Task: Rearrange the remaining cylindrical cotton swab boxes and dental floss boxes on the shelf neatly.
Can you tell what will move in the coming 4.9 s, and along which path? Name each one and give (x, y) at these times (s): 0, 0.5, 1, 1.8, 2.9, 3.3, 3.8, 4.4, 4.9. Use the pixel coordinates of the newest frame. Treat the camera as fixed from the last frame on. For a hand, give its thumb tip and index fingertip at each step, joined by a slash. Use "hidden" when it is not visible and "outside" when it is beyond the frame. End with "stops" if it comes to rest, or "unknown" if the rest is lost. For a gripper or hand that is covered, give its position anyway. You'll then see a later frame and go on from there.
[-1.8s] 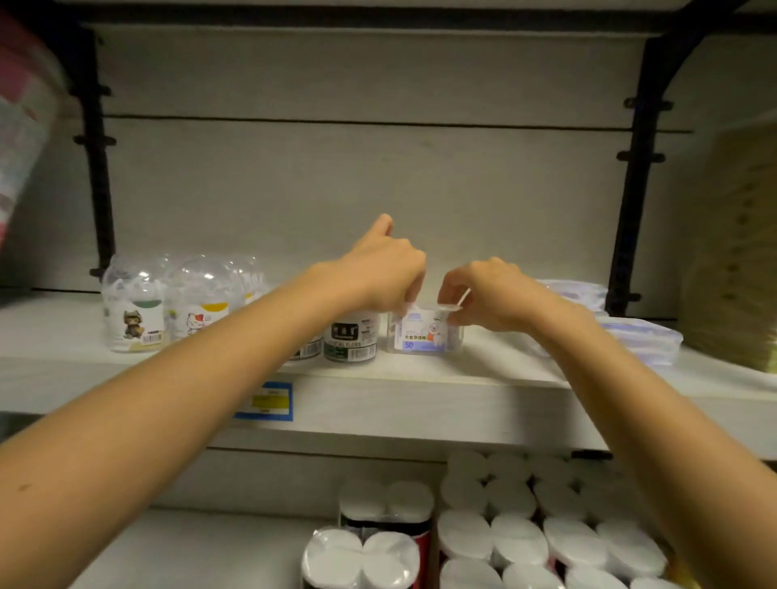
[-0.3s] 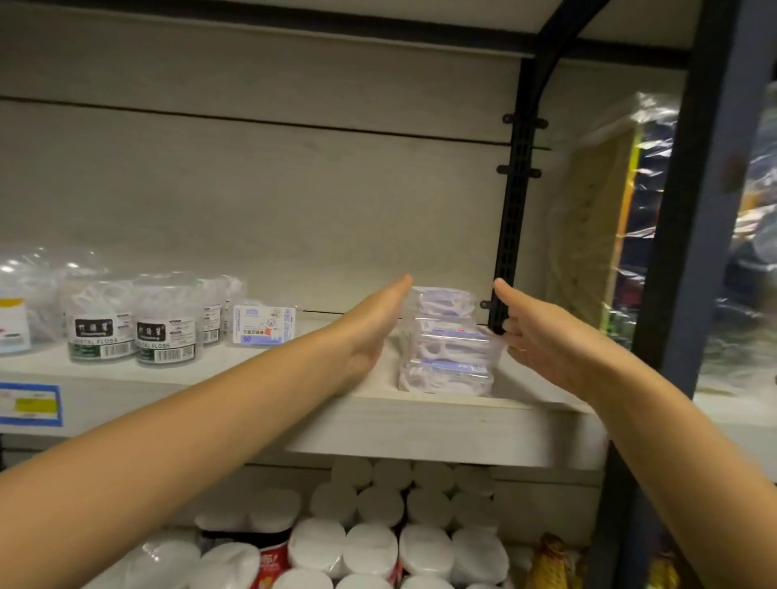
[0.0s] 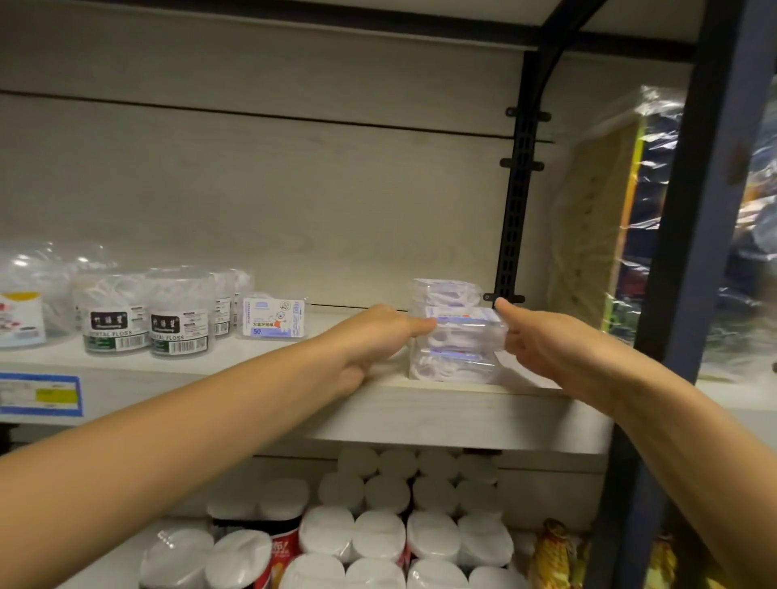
rectangular floss box with purple label: (459, 329) (390, 288) (347, 316) (347, 321) (359, 325) stops
rectangular floss box with purple label: (447, 293) (447, 293) (447, 293) (447, 293) (450, 293) (460, 252) (430, 300) (256, 333) (251, 325)
left hand: (437, 318)/(444, 337) (344, 293)/(351, 272) (320, 303)/(318, 291) (260, 287)/(289, 298) (423, 268)/(409, 284) (431, 263)/(422, 244) (389, 310)/(388, 283) (245, 294)/(260, 279) (199, 332)/(207, 323)
right hand: (485, 302)/(470, 325) (429, 284)/(423, 256) (368, 307)/(369, 285) (353, 312)/(346, 294) (478, 280)/(474, 305) (488, 258)/(484, 259) (459, 305)/(460, 292) (285, 318)/(294, 307) (283, 316)/(294, 294)

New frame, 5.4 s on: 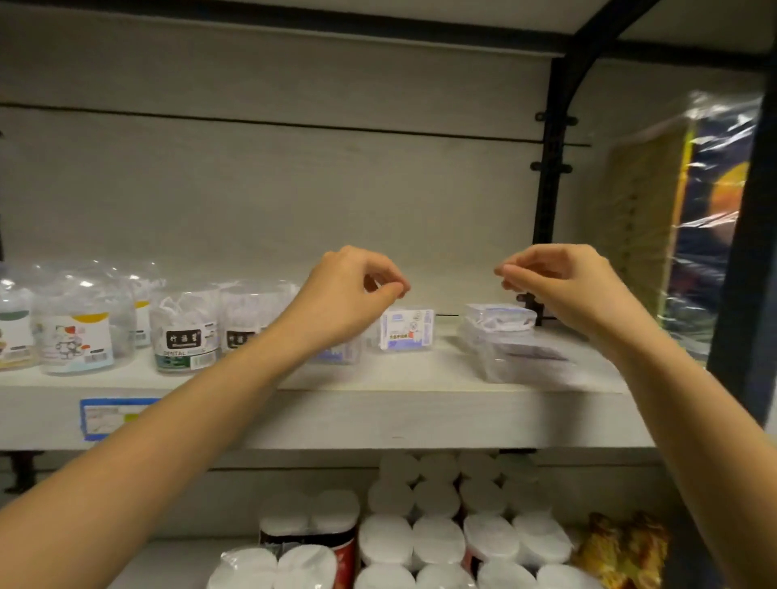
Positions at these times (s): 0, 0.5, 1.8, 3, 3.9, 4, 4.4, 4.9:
rectangular floss box with purple label: (500, 318) (501, 318) (443, 277) (407, 336) stops
rectangular floss box with purple label: (527, 361) (527, 361) (527, 361) (527, 361) (523, 337) (532, 324) (506, 329) (338, 345)
left hand: (400, 278)/(412, 285) (463, 294)/(465, 309) (397, 271)/(391, 240) (427, 334)/(436, 329) (496, 338)/(484, 326) (492, 330)/(483, 304) (458, 333)/(461, 299) (293, 342)/(302, 304)
right hand: (497, 267)/(492, 272) (522, 293)/(546, 316) (461, 284)/(467, 252) (503, 291)/(494, 286) (553, 336)/(535, 327) (564, 331)/(554, 291) (535, 342)/(543, 300) (355, 361)/(376, 316)

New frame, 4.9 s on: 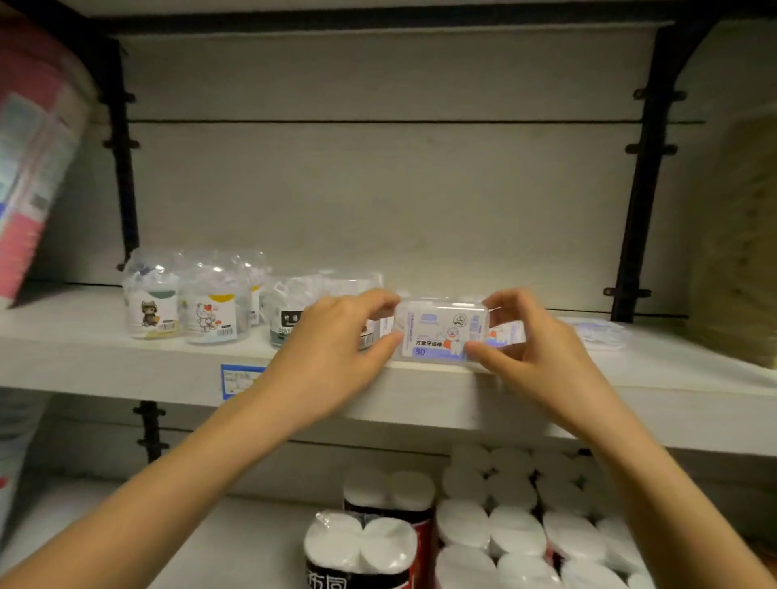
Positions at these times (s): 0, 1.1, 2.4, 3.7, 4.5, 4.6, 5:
rectangular floss box with purple label: (442, 330) (411, 332) stops
rectangular floss box with purple label: (595, 334) (595, 334) (659, 320) (498, 340) (498, 339) (500, 341) (504, 343)
left hand: (404, 326)/(409, 290) (531, 337)/(535, 360) (667, 304)/(622, 281) (473, 251)/(476, 254) (473, 335)/(486, 320) (474, 333)/(490, 316) (469, 334)/(488, 293)
right hand: (459, 345)/(476, 304) (609, 314)/(597, 306) (683, 339)/(686, 284) (539, 275)/(529, 273) (522, 344)/(498, 298) (526, 348)/(500, 301) (543, 352)/(507, 301)

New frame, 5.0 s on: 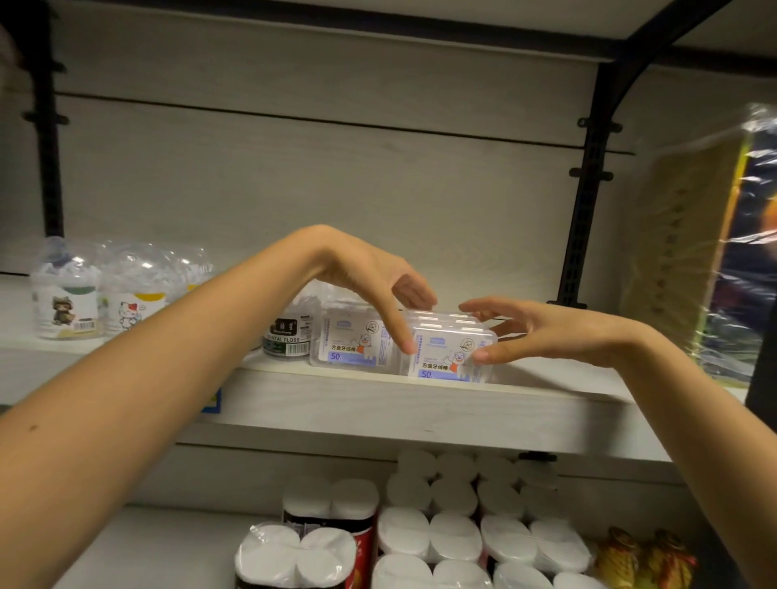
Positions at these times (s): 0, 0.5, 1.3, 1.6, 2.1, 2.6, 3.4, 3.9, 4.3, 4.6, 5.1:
rectangular floss box with purple label: (354, 340) (357, 340) (366, 345) (369, 350) (362, 350) stops
round floss jar with black and green label: hidden hidden hidden hidden hidden hidden (231, 285) (240, 281) (263, 280) (265, 280) (269, 283)
round floss jar with black and green label: hidden hidden hidden hidden hidden hidden (295, 284) (293, 280) (320, 286) stops
left hand: (412, 344)/(436, 302) (334, 315)/(351, 278) (323, 326)/(342, 303) (342, 325)/(365, 305) (289, 259)/(303, 249) (233, 289)/(253, 278) (236, 263)/(221, 278) (244, 250)/(259, 271) (261, 241)/(268, 261) (261, 236)/(267, 270) (267, 242)/(278, 272)
right hand: (478, 365)/(453, 312) (364, 313)/(376, 284) (377, 332)/(368, 312) (384, 332)/(377, 314) (333, 265)/(356, 284) (260, 278)/(271, 275) (279, 240)/(286, 267) (289, 232)/(294, 278) (291, 237)/(306, 256) (301, 235)/(312, 265) (303, 244)/(306, 270)

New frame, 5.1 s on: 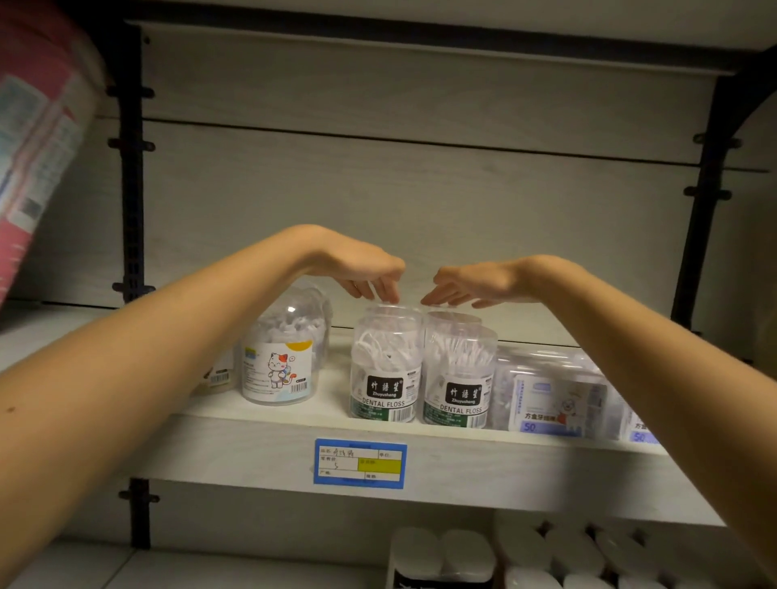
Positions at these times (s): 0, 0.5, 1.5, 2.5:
domed swab jar with dark cartoon figure: (217, 370) (217, 370) (205, 349) (250, 350)
domed swab jar with white cat label: (279, 352) (279, 352) (291, 355) (334, 357)
domed swab jar with cartoon label: hidden hidden (158, 337) (260, 296)
left hand: (397, 276)/(397, 306) (356, 233)/(366, 252) (212, 312)/(241, 282) (252, 300)/(274, 277)
right hand: (433, 277)/(423, 303) (420, 237)/(408, 256) (252, 316)/(283, 288) (322, 303)/(314, 289)

